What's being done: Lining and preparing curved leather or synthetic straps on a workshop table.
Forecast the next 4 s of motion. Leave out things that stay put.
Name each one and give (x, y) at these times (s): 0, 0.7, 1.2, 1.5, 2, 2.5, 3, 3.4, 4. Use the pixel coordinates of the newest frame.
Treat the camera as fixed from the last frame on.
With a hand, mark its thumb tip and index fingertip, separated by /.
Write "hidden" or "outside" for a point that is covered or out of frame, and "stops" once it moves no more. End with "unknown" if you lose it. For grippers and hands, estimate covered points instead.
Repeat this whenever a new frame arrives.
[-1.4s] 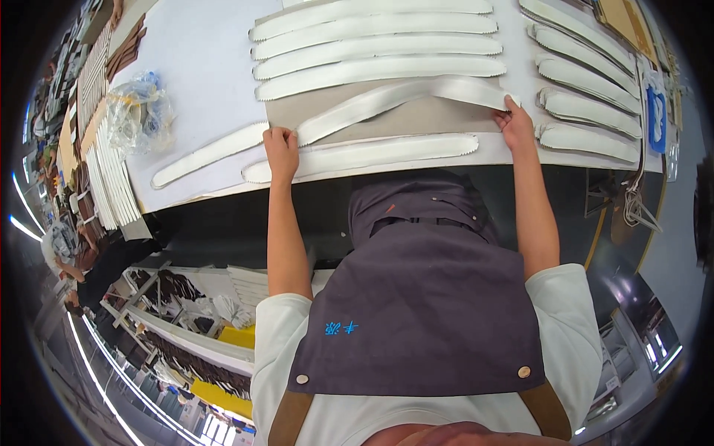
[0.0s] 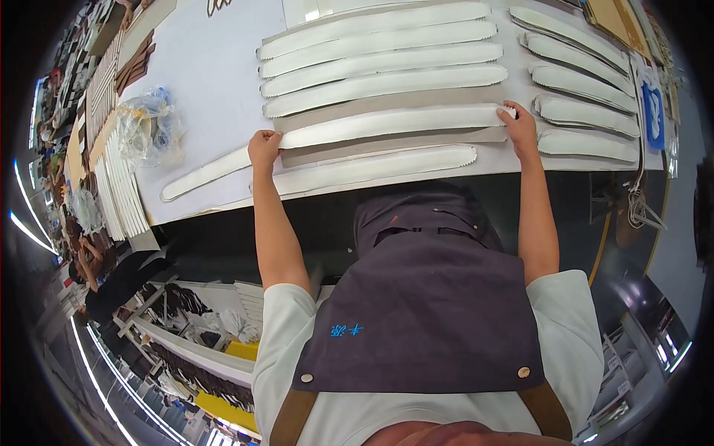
long white strap: (390, 120) (392, 119) (389, 122) (391, 122) (389, 112) (387, 96) (387, 95) (387, 94) (385, 88)
left hand: (281, 132)/(275, 136) (280, 134)/(276, 137) (281, 134)/(277, 137) (280, 134)/(276, 137) (282, 120)/(278, 123) (274, 115)/(269, 116) (277, 112)/(271, 115) (275, 110)/(267, 113) (391, 174)/(391, 153)
right hand: (498, 111)/(501, 106) (503, 107)/(506, 102) (505, 110)/(510, 106) (509, 110)/(513, 105) (506, 104)/(508, 103) (505, 84)/(505, 85) (503, 82)/(504, 82) (502, 81)/(503, 81) (470, 155)/(474, 143)

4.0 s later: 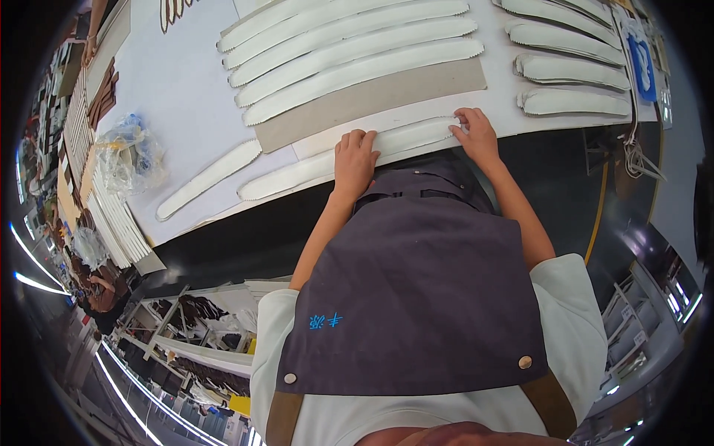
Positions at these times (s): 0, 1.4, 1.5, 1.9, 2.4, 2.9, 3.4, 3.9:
long white strap: (351, 154) (367, 105) (364, 99) (364, 92) (366, 90) (366, 92) (353, 95) (353, 95)
long white strap: hidden (352, 148) (352, 148) (352, 148) (352, 148) (352, 148) (353, 145) (313, 161)
left hand: (377, 155)/(373, 134) (283, 152)/(277, 146) (275, 140)/(269, 138) (265, 126)/(257, 127) (260, 127)/(253, 130) (256, 134)/(244, 133) (299, 172)/(286, 161) (247, 206)/(240, 198)
right hand: (455, 125)/(458, 112) (481, 59)/(483, 62) (481, 57)/(483, 62) (477, 62)/(480, 69) (476, 61)/(482, 71) (482, 65)/(490, 65) (455, 121)/(457, 103) (417, 112)/(420, 116)

